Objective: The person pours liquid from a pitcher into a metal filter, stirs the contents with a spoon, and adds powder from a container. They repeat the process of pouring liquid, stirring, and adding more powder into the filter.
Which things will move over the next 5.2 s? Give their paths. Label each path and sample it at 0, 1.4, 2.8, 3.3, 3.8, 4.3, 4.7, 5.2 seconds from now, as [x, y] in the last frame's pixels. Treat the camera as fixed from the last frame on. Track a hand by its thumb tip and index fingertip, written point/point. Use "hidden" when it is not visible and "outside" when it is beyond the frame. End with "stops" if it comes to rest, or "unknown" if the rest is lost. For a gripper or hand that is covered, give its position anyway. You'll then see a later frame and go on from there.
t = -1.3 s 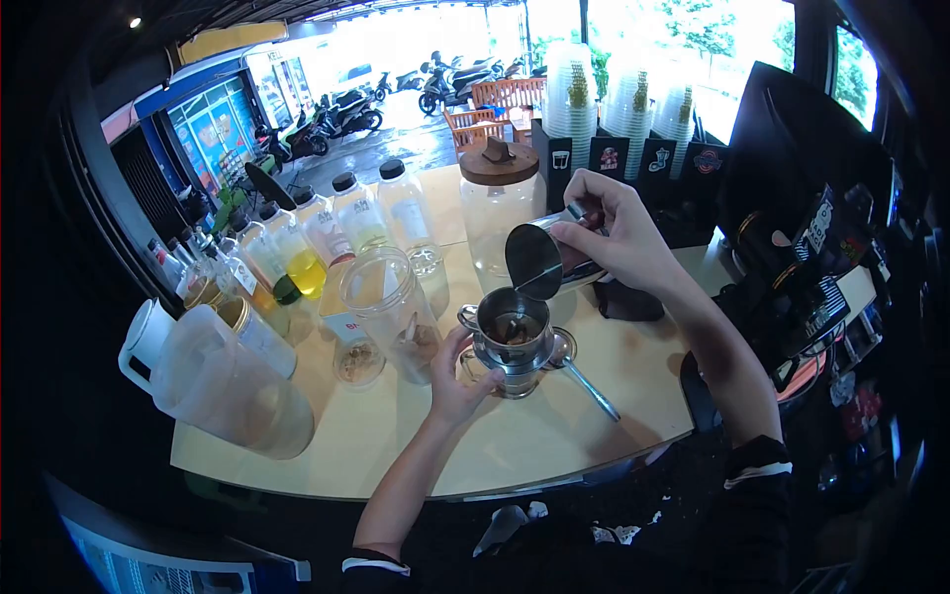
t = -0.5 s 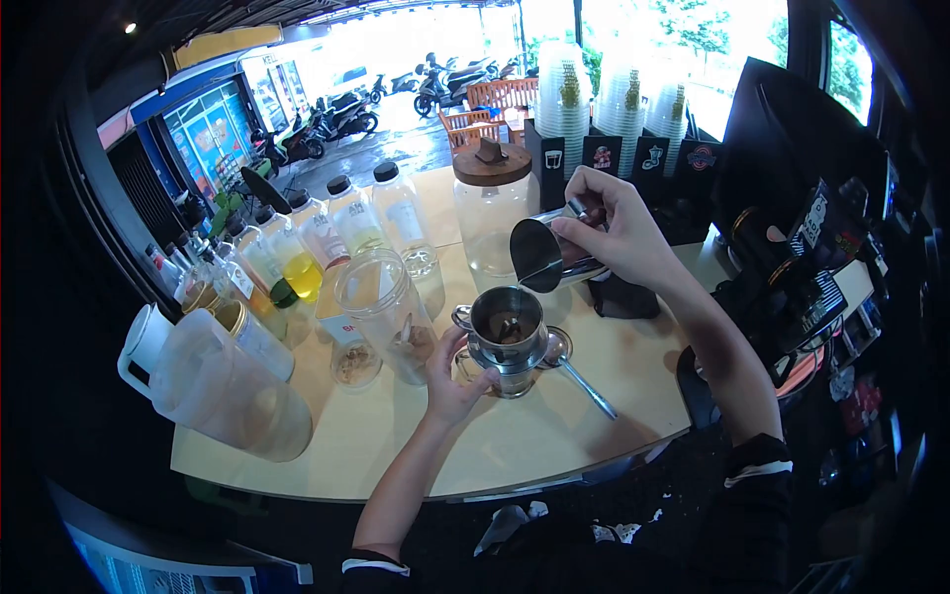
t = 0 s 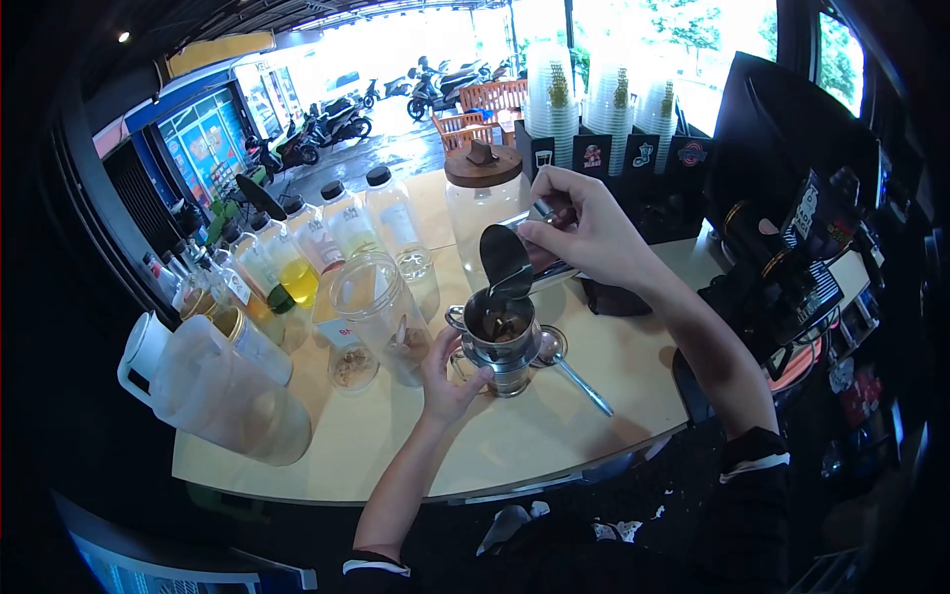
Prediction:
stainless steel pitcher: [528, 254] [598, 315] [582, 298] stops
metal spoon: [574, 374] [574, 374] [571, 281] [521, 320] [515, 325] [519, 331] [521, 329] [510, 340]
right hand: [521, 222]/[543, 211] [622, 291]/[631, 296] [590, 273]/[576, 268] [521, 336]/[517, 318] [522, 342]/[518, 323] [529, 345]/[518, 324] [530, 355]/[517, 328] [526, 359]/[506, 332]

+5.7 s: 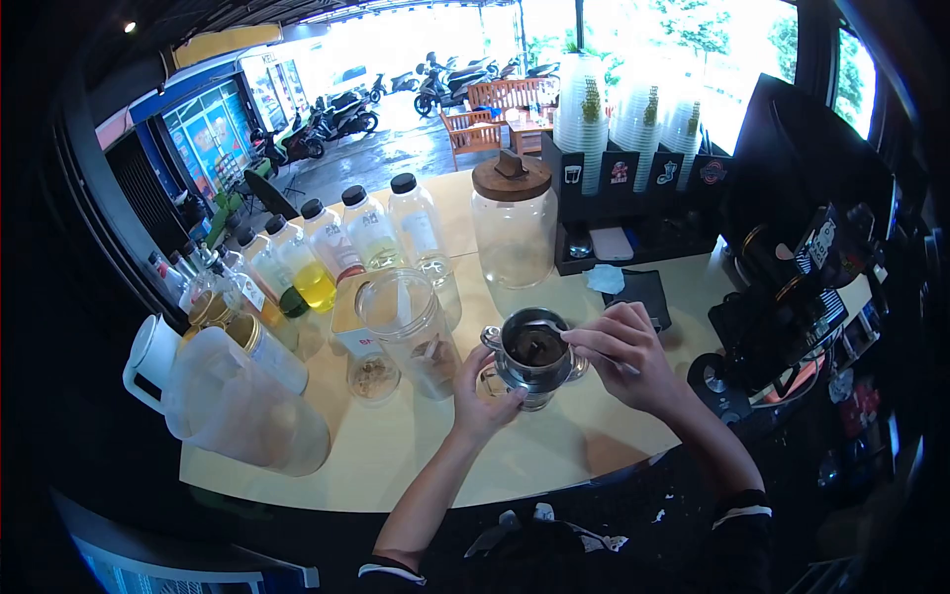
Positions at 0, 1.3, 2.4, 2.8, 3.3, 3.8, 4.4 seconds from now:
metal spoon: [574, 339] [570, 341] [579, 345] [586, 335] [582, 349] [594, 327] [597, 318]
left hand: [528, 386]/[499, 337] [528, 386]/[499, 338] [554, 371]/[510, 313] [538, 376]/[509, 306] [529, 372]/[513, 296] [533, 373]/[525, 289] [537, 367]/[534, 290]
right hand: [578, 355]/[565, 339] [576, 351]/[563, 340] [601, 352]/[590, 340] [605, 361]/[593, 346] [610, 363]/[599, 348] [619, 335]/[606, 324] [624, 307]/[607, 311]

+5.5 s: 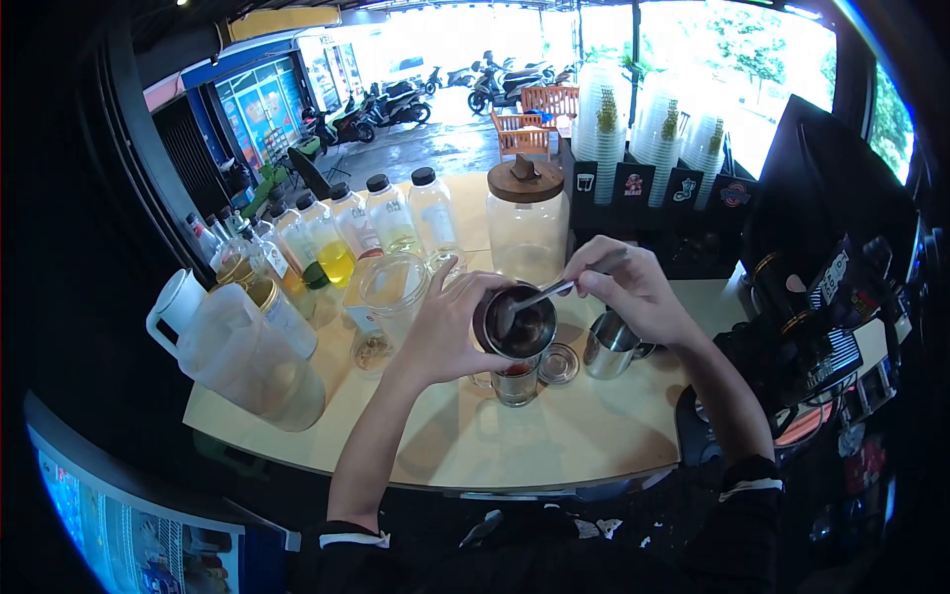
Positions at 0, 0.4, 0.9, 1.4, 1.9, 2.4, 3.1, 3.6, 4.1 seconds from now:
metal spoon: [558, 288] [549, 324] [550, 342] [551, 345] [551, 339] [565, 327] [545, 353] [549, 338] [550, 345]
left hand: [514, 358]/[509, 281] [520, 347]/[503, 281] [529, 348]/[509, 280] [530, 348]/[509, 279] [535, 345]/[504, 280] [533, 348]/[499, 280] [522, 348]/[497, 278] [523, 352]/[495, 285] unknown
right hand: [578, 276]/[567, 276] [572, 351]/[553, 329] [570, 371]/[557, 354] [565, 372]/[560, 362] [573, 366]/[562, 355] [581, 358]/[571, 340] [578, 380]/[554, 358] [577, 372]/[560, 350] [575, 371]/[559, 353]

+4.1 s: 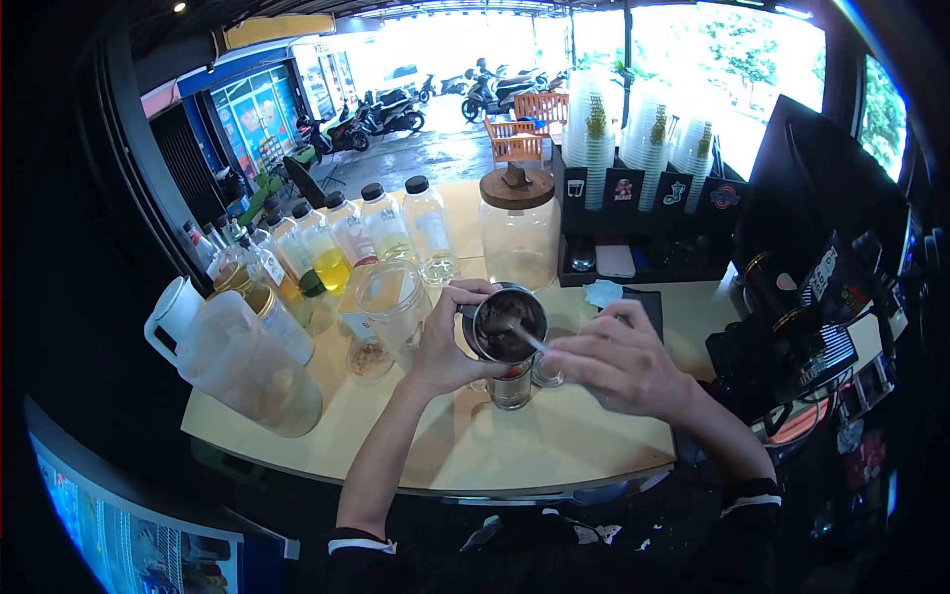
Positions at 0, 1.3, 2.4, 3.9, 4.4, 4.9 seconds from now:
stainless steel pitcher: hidden hidden [610, 331] [541, 279] stops
metal spoon: [540, 346] [521, 333] [448, 290] [448, 306] stops
right hand: [566, 371]/[549, 353] [543, 347]/[533, 330] [640, 320]/[638, 329] [537, 254]/[556, 252] [538, 258]/[551, 250] [543, 256]/[563, 251]

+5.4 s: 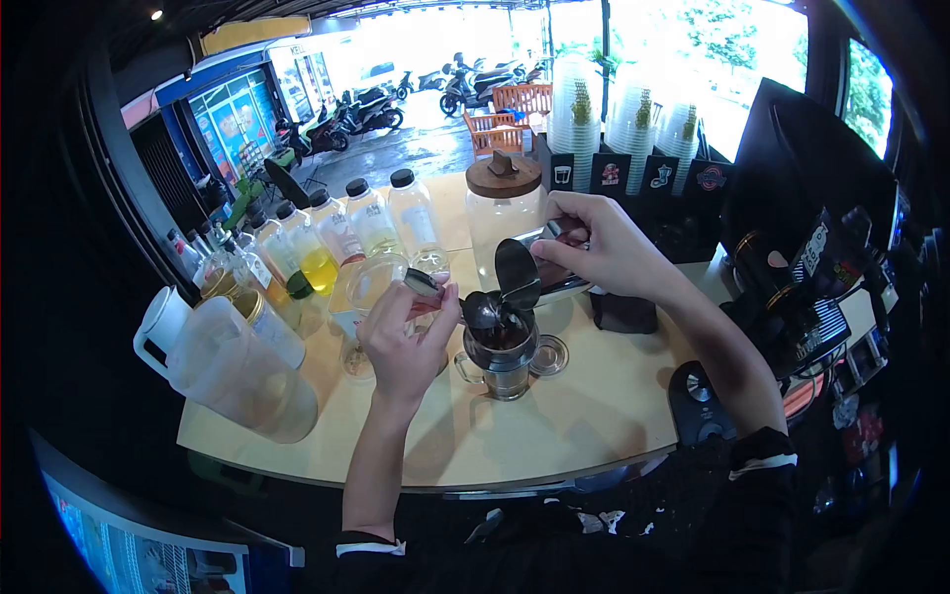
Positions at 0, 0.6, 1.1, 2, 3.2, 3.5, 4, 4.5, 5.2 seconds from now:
stainless steel pitcher: [540, 269] [515, 265] [512, 259] [496, 277] [522, 269] [506, 263] [508, 271] [602, 324] [596, 337]
metal spoon: [451, 298] [430, 297] [434, 303] [424, 306] [443, 306] [445, 311] [442, 305] [459, 298] [492, 311]
left hand: [451, 287]/[441, 275] [432, 287]/[418, 285] [434, 294]/[420, 288] [426, 298]/[411, 294] [443, 296]/[429, 294] [443, 301]/[432, 298] [442, 296]/[432, 287] [455, 295]/[456, 283] [486, 304]/[491, 292]
right hand: [538, 246]/[556, 231] [524, 245]/[553, 234] [523, 236]/[553, 226] [513, 249]/[542, 239] [548, 239]/[580, 231] [525, 238]/[549, 232] [560, 249]/[589, 241] [622, 297]/[631, 306] [625, 305]/[635, 293]

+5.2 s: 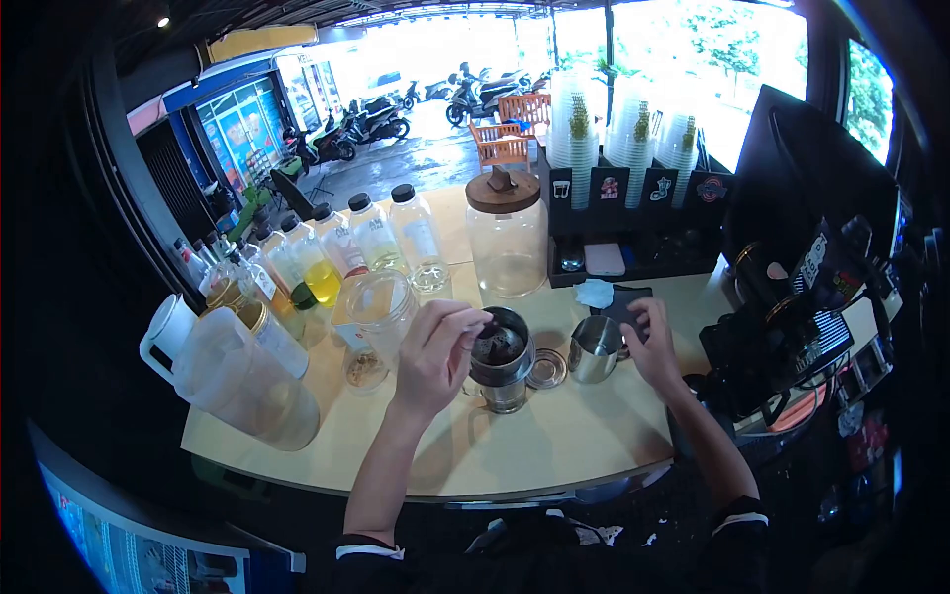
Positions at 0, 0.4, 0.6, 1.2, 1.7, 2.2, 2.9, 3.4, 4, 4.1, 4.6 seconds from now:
metal spoon: [484, 328] [509, 329] [521, 330] [529, 333] [530, 326] [535, 319] [533, 315] [534, 319] [529, 305] stops
left hand: [478, 322]/[483, 310] [501, 342]/[499, 313] [506, 364]/[468, 302] [504, 369]/[479, 301] [494, 370]/[491, 296] [492, 374]/[491, 302] [495, 375]/[491, 301] [496, 371]/[491, 300] [500, 373]/[492, 300] [499, 373]/[491, 299] [490, 373]/[490, 296]
right hand: [622, 320]/[632, 307] [524, 341]/[495, 312] [532, 342]/[514, 324] [542, 338]/[532, 328] [557, 316]/[541, 318] [557, 286]/[542, 301] [550, 284]/[534, 300] [546, 291]/[535, 304] [537, 277]/[524, 289] [537, 271]/[525, 281] [534, 267]/[523, 279]

